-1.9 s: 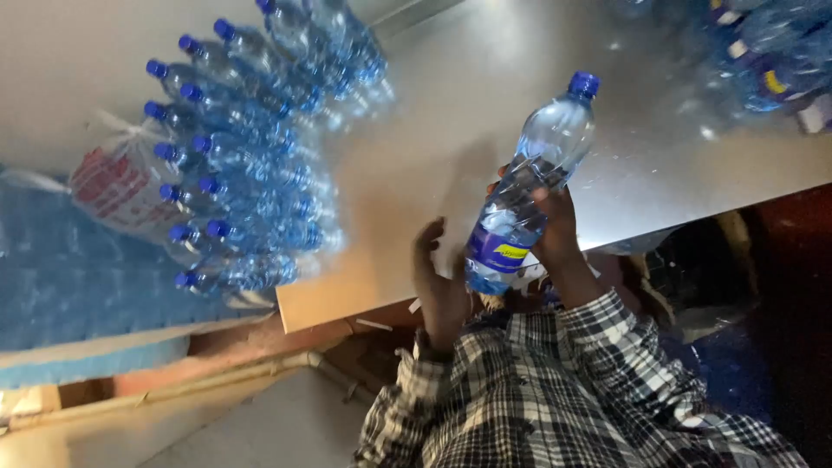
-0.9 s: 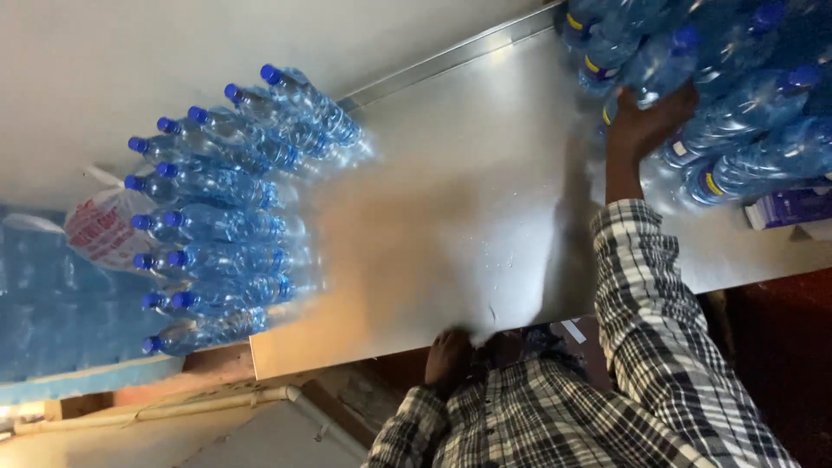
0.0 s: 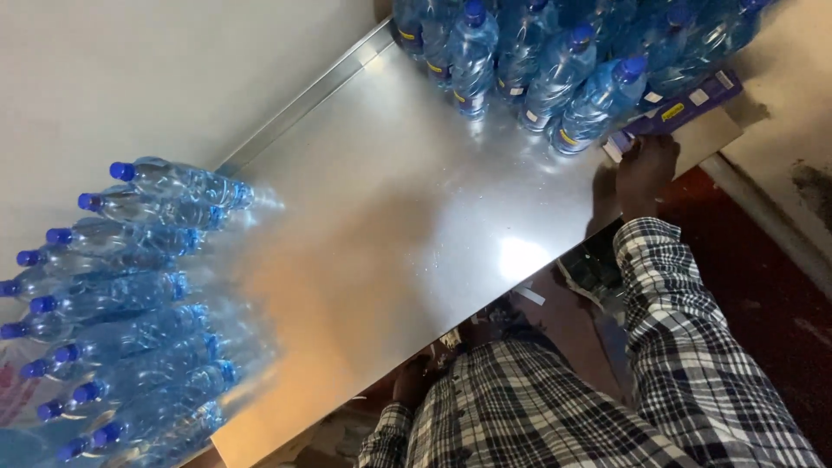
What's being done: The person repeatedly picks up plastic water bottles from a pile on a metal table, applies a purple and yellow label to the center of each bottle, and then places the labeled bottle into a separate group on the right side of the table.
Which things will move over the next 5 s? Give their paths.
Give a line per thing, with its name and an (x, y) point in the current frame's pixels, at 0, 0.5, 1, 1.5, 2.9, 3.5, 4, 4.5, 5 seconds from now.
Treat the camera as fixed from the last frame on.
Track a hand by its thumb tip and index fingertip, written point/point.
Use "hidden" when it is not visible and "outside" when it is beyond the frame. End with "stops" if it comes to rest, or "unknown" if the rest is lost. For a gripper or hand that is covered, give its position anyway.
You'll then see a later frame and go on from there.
clear blue plastic water bottle: (172, 399) (172, 399) (172, 399) (172, 399) (172, 399) (172, 399) (172, 399) (172, 399) (207, 374)
purple and yellow label: hidden (662, 131) (471, 248) (439, 333) (472, 402) (408, 391) (237, 407) (365, 338) (419, 375)
left hand: (446, 370)/(432, 355) (446, 334)/(440, 318) (462, 235)/(469, 222) (426, 339)/(441, 324) (410, 392)/(426, 337) (384, 381)/(400, 368) (262, 416)/(253, 407) (300, 378)/(257, 384) (229, 349)/(194, 385)
right hand: (638, 144)/(641, 133) (678, 139)/(674, 140) (525, 298)/(522, 294) (461, 299)/(460, 302) (475, 406)/(479, 399) (445, 357)/(431, 361) (457, 357)/(470, 328) (398, 327)/(398, 313) (437, 351)/(439, 339)

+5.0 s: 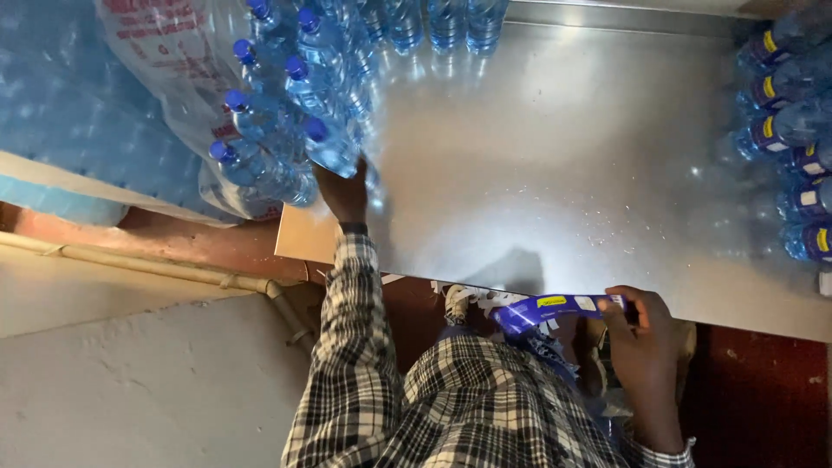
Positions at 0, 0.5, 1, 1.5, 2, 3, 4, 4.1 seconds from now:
clear blue plastic water bottle: (339, 155) (524, 238) (523, 236) (523, 236) (523, 236) (493, 243) (603, 243) (625, 253)
purple and yellow label: (556, 307) (555, 241) (529, 264) (536, 260) (530, 264) (483, 268) (571, 288) (589, 301)
left hand: (365, 154)/(311, 155) (527, 255)/(517, 225) (496, 255)/(497, 260) (497, 259)/(496, 264) (499, 261)/(495, 264) (465, 290)/(463, 271) (558, 267)/(544, 252) (571, 261)/(570, 253)
right hand: (605, 301)/(608, 294) (602, 252)/(607, 252) (560, 270)/(562, 268) (557, 264)/(569, 260) (547, 269)/(560, 268) (516, 236)/(496, 236) (669, 227)/(609, 195) (706, 243)/(639, 198)

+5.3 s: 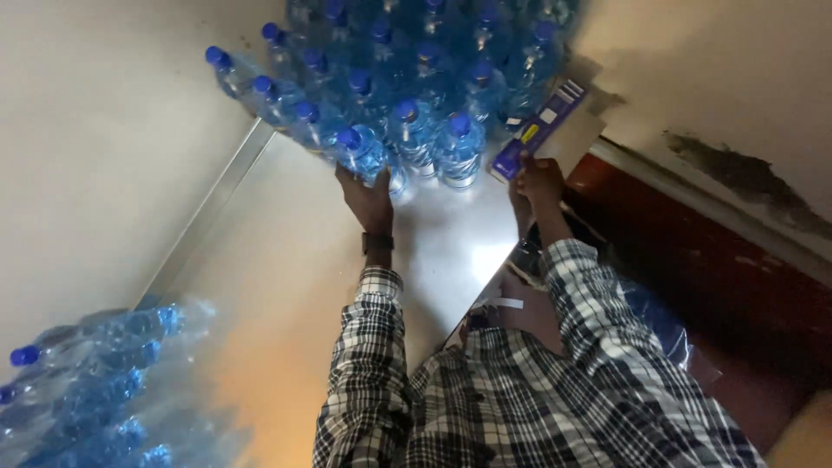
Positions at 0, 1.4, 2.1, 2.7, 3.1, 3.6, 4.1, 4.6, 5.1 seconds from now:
clear blue plastic water bottle: (369, 159) (391, 151) (391, 151) (391, 151) (391, 151) (391, 151) (391, 151) (391, 151) hidden
clear blue plastic water bottle: outside outside outside outside outside outside outside (206, 454) (343, 374)
purple and yellow label: (533, 133) (372, 409) (415, 425) outside outside outside (322, 381) (382, 401) (342, 383)
left hand: (390, 168)/(343, 155) (384, 429)/(366, 398) (349, 447)/(352, 403) outside/(327, 467) outside outside outside (230, 425)/(209, 455) (377, 377)/(339, 369)
right hand: (527, 150)/(526, 163) (372, 426)/(375, 420) (437, 427)/(437, 412) (385, 440)/(378, 423) (371, 425)/(370, 401) (361, 454)/(380, 441) (381, 392)/(374, 382) (406, 373)/(408, 374) (369, 362)/(379, 367)

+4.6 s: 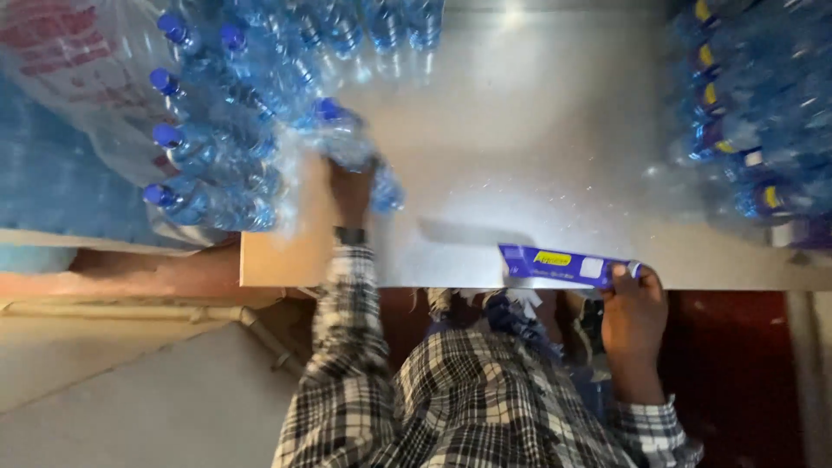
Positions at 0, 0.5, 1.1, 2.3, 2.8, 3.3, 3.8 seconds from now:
clear blue plastic water bottle: (356, 151) (494, 219) (486, 244) (460, 232) (464, 233) (502, 237) (562, 243)
purple and yellow label: (559, 264) (512, 222) (474, 283) (440, 266) (440, 262) (487, 279) (531, 306)
left hand: (375, 155)/(331, 155) (515, 248)/(474, 213) (459, 277)/(452, 290) (438, 282)/(428, 272) (437, 256)/(431, 269) (459, 258)/(460, 255) (553, 313)/(542, 256)
right hand: (618, 266)/(621, 268) (557, 231)/(555, 243) (516, 274)/(515, 286) (482, 260)/(473, 258) (475, 230)/(461, 230) (524, 213)/(485, 206) (542, 253)/(551, 205)

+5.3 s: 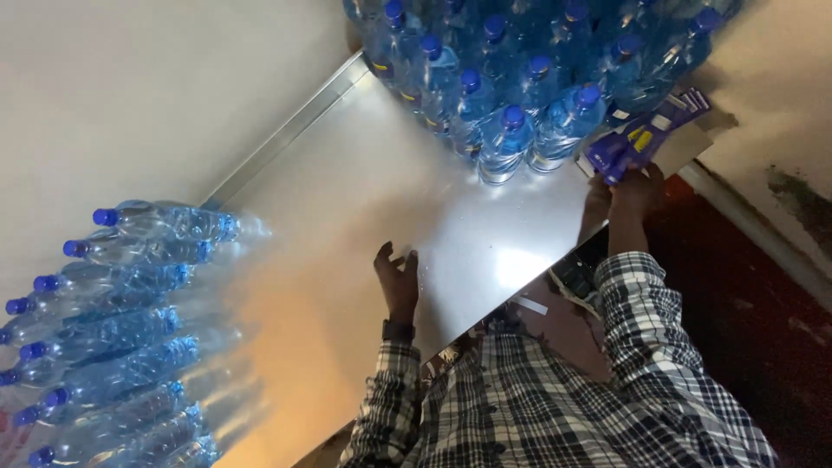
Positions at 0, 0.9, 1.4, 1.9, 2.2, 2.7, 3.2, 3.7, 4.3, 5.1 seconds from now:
clear blue plastic water bottle: (127, 371) (127, 371) (127, 371) (127, 371) (127, 371) (127, 371) (127, 371) (127, 371) (127, 371) (212, 357)
purple and yellow label: (637, 143) (408, 346) (412, 329) (454, 386) (399, 423) (365, 408) (306, 413) (239, 440) (293, 369) (429, 356)
left hand: (417, 251)/(390, 241) (390, 347)/(379, 326) (361, 331)/(360, 332) (396, 377)/(393, 348) (384, 422)/(392, 399) (332, 395)/(335, 380) (323, 430)/(329, 419) outside/(205, 452) (339, 402)/(305, 407) (202, 354)/(210, 348)
right hand: (654, 164)/(645, 158) (425, 327)/(426, 315) (432, 342)/(435, 341) (468, 376)/(470, 370) (414, 398)/(413, 390) (428, 354)/(419, 347) (346, 408)/(348, 382) (480, 370)/(477, 370) (329, 382)/(333, 363) (459, 334)/(467, 325)

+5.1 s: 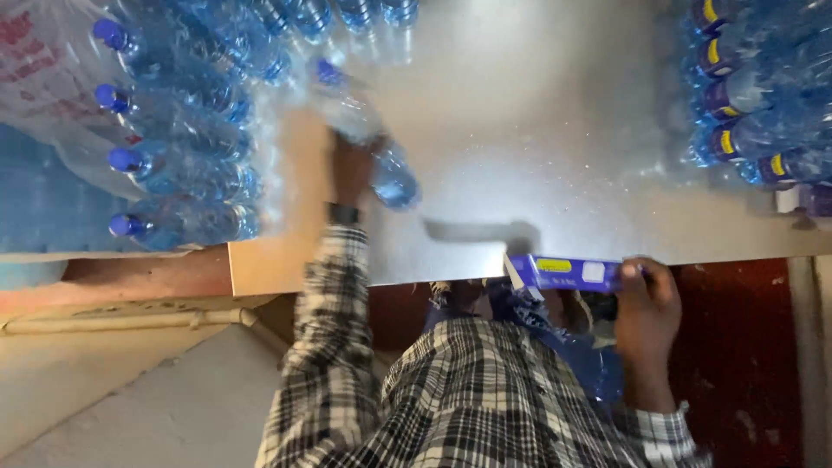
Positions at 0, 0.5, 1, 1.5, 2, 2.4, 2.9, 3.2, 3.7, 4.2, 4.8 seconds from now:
clear blue plastic water bottle: (364, 133) (498, 219) (513, 209) (513, 209) (513, 209) (480, 221) (498, 240) (565, 249) (686, 290) outside outside
purple and yellow label: (562, 270) (504, 226) (474, 271) (476, 269) (454, 266) (436, 270) (458, 285) (497, 300) (572, 322) hidden hidden
left hand: (339, 123)/(342, 124) (513, 251)/(474, 212) (462, 262)/(455, 269) (474, 258)/(466, 262) (452, 253)/(448, 253) (445, 281)/(438, 271) (438, 271)/(434, 275) (469, 285)/(450, 260) (587, 336)/(595, 255) (717, 218)/(754, 182) (746, 193)/(739, 157)
right hand: (626, 268)/(629, 265) (547, 232)/(555, 227) (516, 266)/(515, 267) (516, 262)/(511, 264) (489, 256)/(486, 249) (466, 253)/(463, 247) (483, 223)/(452, 221) (548, 248)/(497, 214) (591, 290)/(606, 235) (733, 212)/(798, 213) (776, 205)/(769, 216)

